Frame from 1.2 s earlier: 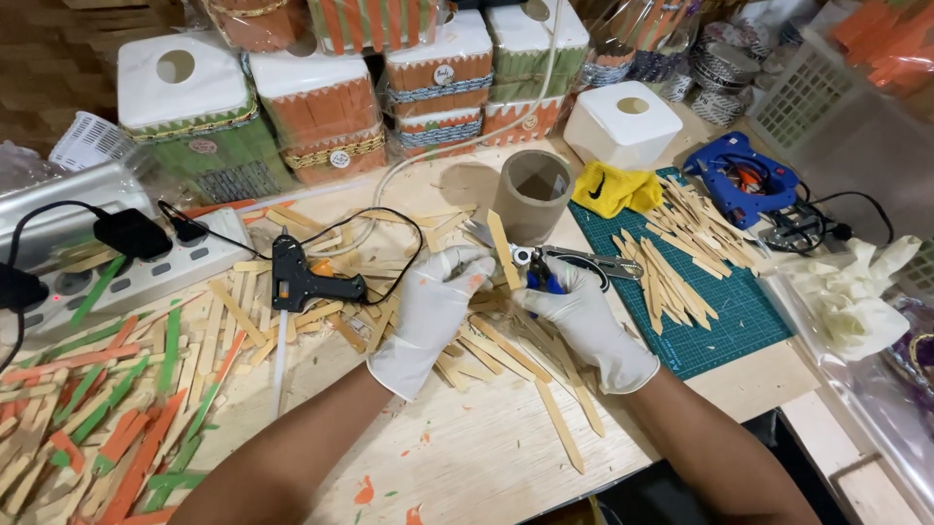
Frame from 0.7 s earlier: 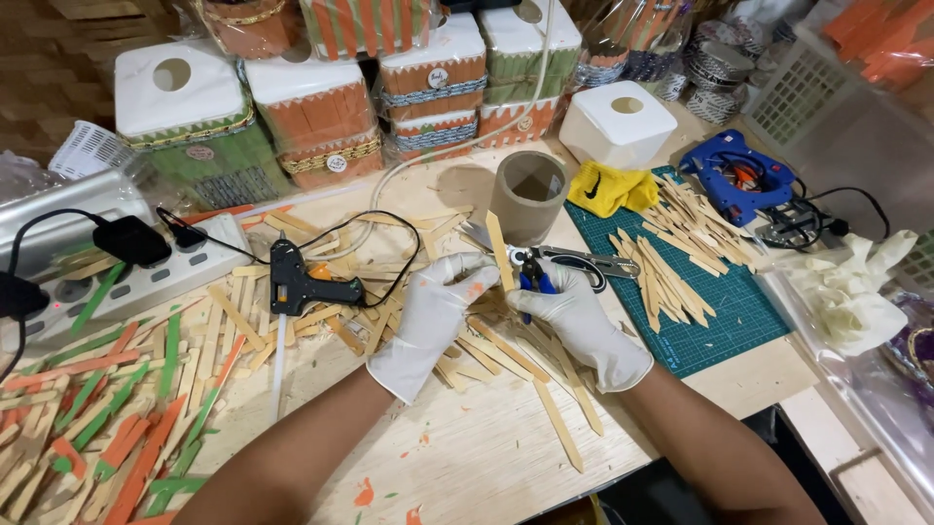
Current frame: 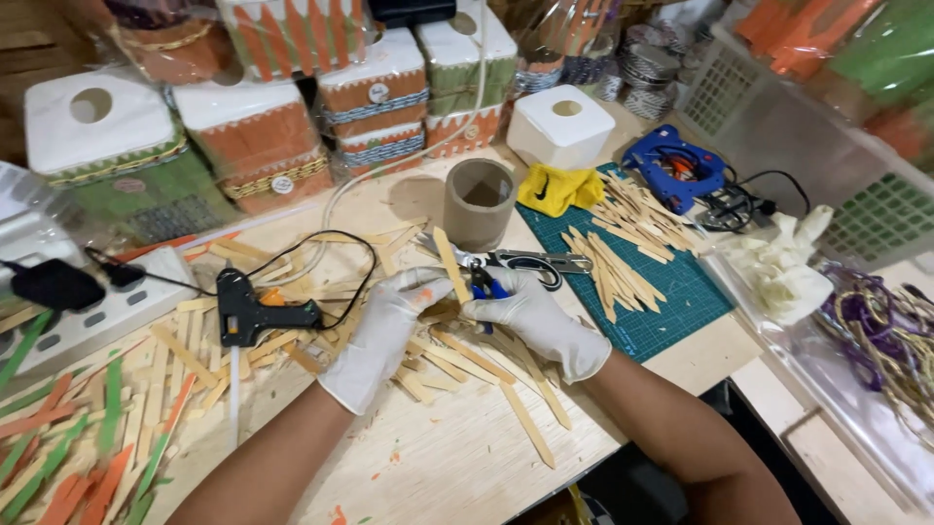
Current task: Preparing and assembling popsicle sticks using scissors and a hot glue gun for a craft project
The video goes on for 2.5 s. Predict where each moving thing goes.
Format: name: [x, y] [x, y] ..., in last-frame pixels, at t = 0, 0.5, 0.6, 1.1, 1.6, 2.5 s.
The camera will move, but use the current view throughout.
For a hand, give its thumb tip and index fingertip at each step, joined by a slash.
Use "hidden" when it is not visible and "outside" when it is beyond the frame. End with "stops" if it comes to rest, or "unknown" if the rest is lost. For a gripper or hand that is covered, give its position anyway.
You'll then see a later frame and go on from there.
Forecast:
left hand: [458, 284]/[451, 271] [442, 293]/[435, 282] [438, 294]/[434, 286] [436, 281]/[433, 270] [464, 290]/[451, 272] [455, 289]/[454, 284]
right hand: [450, 310]/[462, 297] [458, 319]/[455, 296] [461, 320]/[456, 298] [464, 303]/[464, 281] [452, 305]/[459, 292] [479, 307]/[460, 311]

